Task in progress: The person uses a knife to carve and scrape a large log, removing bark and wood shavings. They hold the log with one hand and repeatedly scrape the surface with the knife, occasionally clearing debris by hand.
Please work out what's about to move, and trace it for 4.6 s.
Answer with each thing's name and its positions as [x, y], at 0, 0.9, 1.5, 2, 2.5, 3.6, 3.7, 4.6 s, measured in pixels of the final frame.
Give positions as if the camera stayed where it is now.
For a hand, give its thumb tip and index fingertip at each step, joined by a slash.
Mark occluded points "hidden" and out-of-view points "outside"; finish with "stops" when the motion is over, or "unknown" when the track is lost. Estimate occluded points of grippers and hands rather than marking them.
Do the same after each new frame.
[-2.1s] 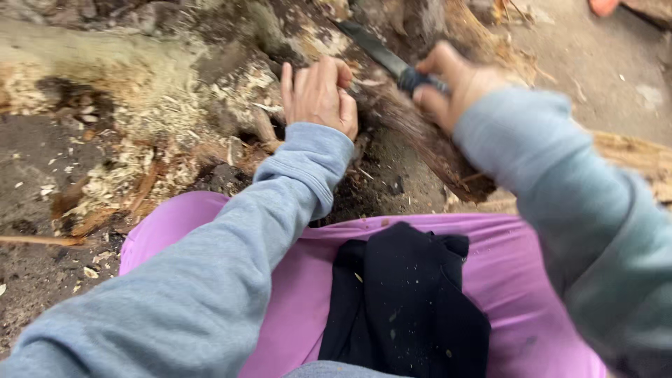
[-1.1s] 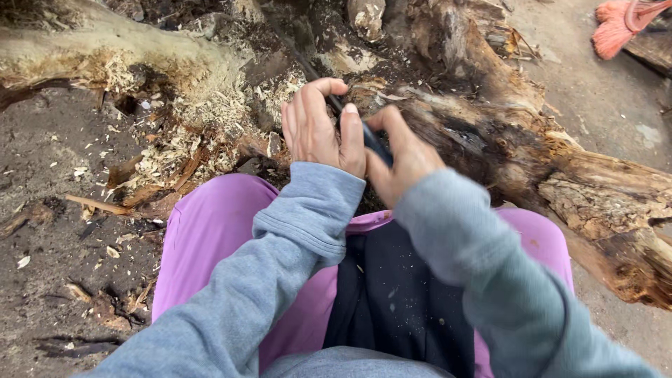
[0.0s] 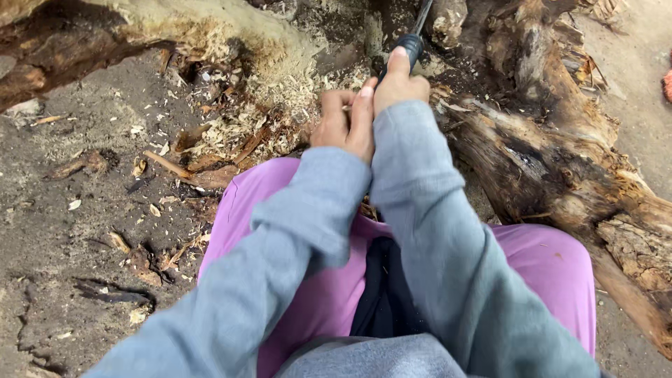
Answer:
large knife with dark handle: [414, 37] [425, 59] [380, 15] [395, 33] [406, 18] [485, 145] [517, 190] [508, 99]
left hand: [360, 92]/[351, 106] [422, 144]/[389, 144] [366, 45]/[335, 31] [385, 78]/[371, 68] [403, 60]/[370, 30] [477, 241]/[452, 184] [469, 209]/[451, 191] [461, 164]/[449, 121]
right hand: [398, 60]/[386, 85] [417, 74]/[413, 106] outside/[376, 27] [396, 10]/[383, 38] [402, 9]/[388, 40] [489, 193]/[484, 203] [525, 250]/[514, 243] [532, 109]/[506, 130]

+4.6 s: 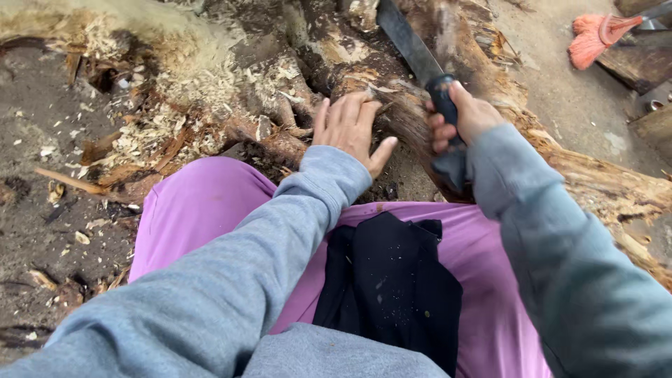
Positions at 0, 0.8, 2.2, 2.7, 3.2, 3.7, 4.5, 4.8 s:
large knife with dark handle: [430, 76] [418, 96] [430, 80] [432, 87] [422, 60] [451, 69] [451, 45] [404, 74]
left hand: [393, 142]/[376, 101] [403, 151]/[384, 98] [402, 151]/[385, 101] stops
right hand: [452, 83]/[433, 106] [440, 107]/[418, 130] [445, 84]/[437, 110] [449, 93]/[439, 120] [437, 61]/[434, 89] [457, 76]/[464, 91] [460, 60]/[476, 66] [404, 83]/[424, 94]

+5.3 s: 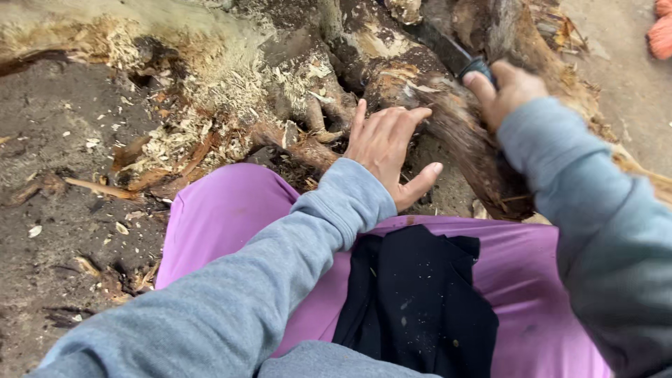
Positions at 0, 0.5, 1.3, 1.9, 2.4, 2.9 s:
large knife with dark handle: [466, 65] [448, 73] [451, 70] hidden hidden hidden
right hand: [470, 79]/[491, 84] [454, 87]/[453, 115] [465, 78]/[486, 94] unknown

